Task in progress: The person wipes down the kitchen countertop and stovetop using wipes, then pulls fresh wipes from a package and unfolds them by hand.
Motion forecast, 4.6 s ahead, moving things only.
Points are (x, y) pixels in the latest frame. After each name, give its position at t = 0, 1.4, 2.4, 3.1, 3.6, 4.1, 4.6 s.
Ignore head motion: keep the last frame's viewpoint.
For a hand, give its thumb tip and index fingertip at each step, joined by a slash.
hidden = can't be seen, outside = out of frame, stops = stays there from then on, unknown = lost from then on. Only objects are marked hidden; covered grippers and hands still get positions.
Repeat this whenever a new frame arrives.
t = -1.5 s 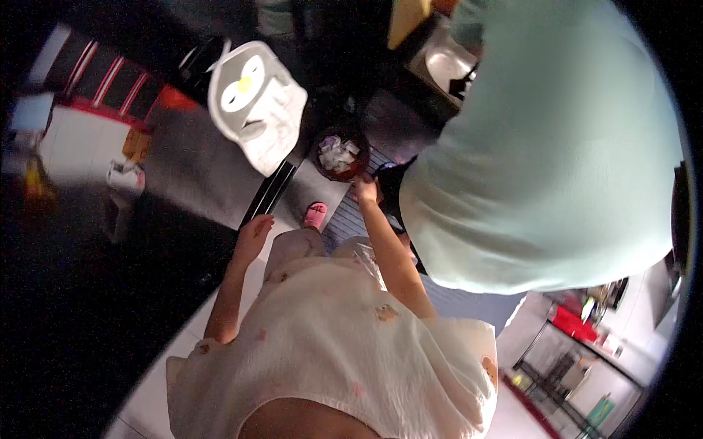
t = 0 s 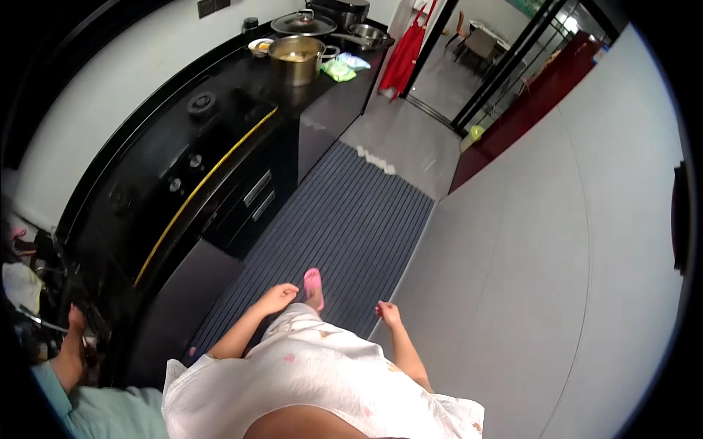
green wet wipes pack: (337, 70) (337, 37) (340, 37) (342, 43) (339, 45) (334, 55) (334, 61)
left hand: (295, 294)/(297, 291) (385, 9)/(392, 10) (344, 78)/(337, 70) (343, 75)/(338, 74) (341, 76)/(337, 74) (340, 83)/(337, 84) (306, 128)/(305, 131)
right hand: (378, 300)/(376, 308) (331, 69)/(335, 60) (339, 61)/(338, 63) (340, 69)/(338, 69) stops

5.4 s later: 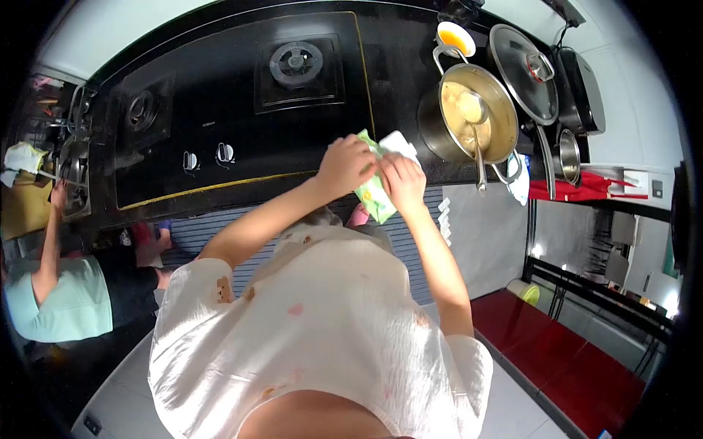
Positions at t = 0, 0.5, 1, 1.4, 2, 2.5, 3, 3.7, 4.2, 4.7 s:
green wet wipes pack: (377, 181) (359, 150) (359, 145) (361, 145) (375, 137) (387, 149) stops
white wet wipe: hidden hidden hidden hidden (374, 156) (360, 160) (324, 162) (255, 169) (246, 178) (246, 181)
left hand: (374, 170)/(369, 165) (347, 154)/(346, 151) (352, 154)/(351, 143) (357, 156)/(352, 143) (376, 157)/(376, 143) (357, 152)/(365, 149) (292, 138)/(301, 142) (222, 146)/(232, 150) (214, 161)/(224, 163) (235, 175)/(238, 169)
right hand: (384, 171)/(385, 164) (362, 159)/(364, 156) (359, 149)/(361, 146) (360, 149)/(364, 149) (406, 149)/(389, 136) (379, 164)/(387, 147) (351, 154)/(340, 151) (278, 175)/(264, 161) (260, 179)/(247, 176) (252, 186)/(242, 178)

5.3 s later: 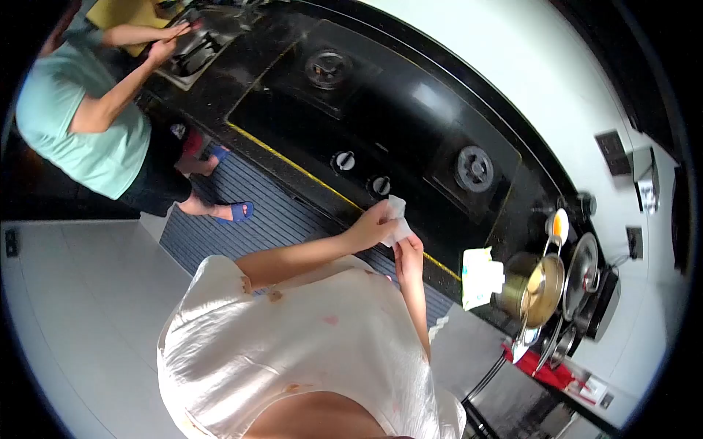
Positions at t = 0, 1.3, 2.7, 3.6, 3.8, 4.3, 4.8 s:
white wet wipe: (397, 221) (429, 233) stops
left hand: (397, 222)/(399, 208) (418, 217)/(412, 212) (475, 282)/(480, 273) stops
right hand: (398, 234)/(394, 226) (467, 252)/(475, 248) (481, 278)/(482, 278) stops

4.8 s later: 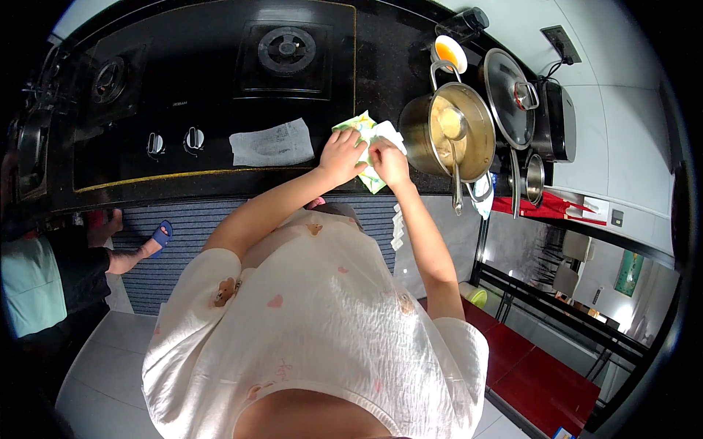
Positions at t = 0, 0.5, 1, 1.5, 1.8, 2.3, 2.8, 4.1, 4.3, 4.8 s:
white wet wipe: hidden hidden (388, 162) (388, 170) (336, 164) (267, 165) (263, 173) (268, 192) (271, 185) (246, 178)
left hand: (364, 164)/(363, 146) (368, 161)/(367, 143) (376, 169)/(379, 149) (370, 171)/(383, 156) (333, 160)/(335, 158) (256, 149)/(262, 147) (240, 151)/(262, 149) (254, 176)/(265, 177) (239, 160)/(256, 162) (212, 143)/(220, 143)
right hand: (373, 153)/(374, 150) (378, 152)/(376, 151) (399, 165)/(397, 163) (405, 160)/(397, 151) (360, 157)/(361, 140) (288, 156)/(284, 152) (297, 159)/(289, 155) (285, 190)/(276, 178) (302, 189)/(297, 170) (294, 189)/(283, 170)

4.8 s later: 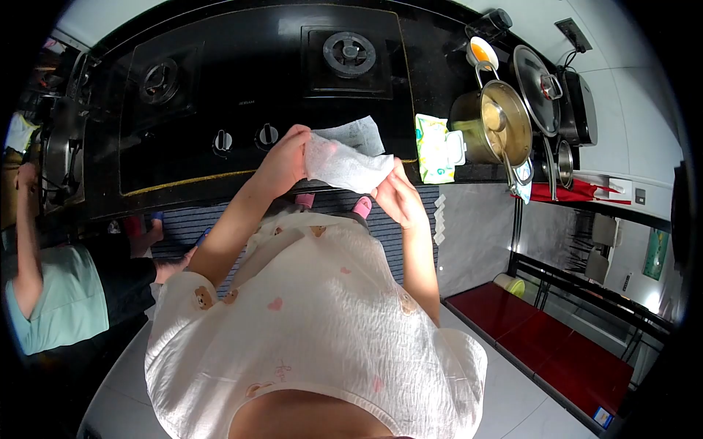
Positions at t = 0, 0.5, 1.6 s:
white wet wipe: (346, 166) (348, 158) (353, 132)
left hand: (309, 134)/(316, 134) (309, 118)/(318, 118) (302, 79)/(315, 83)
right hand: (393, 174)/(380, 158) (378, 164)/(355, 138) (418, 165)/(411, 153)

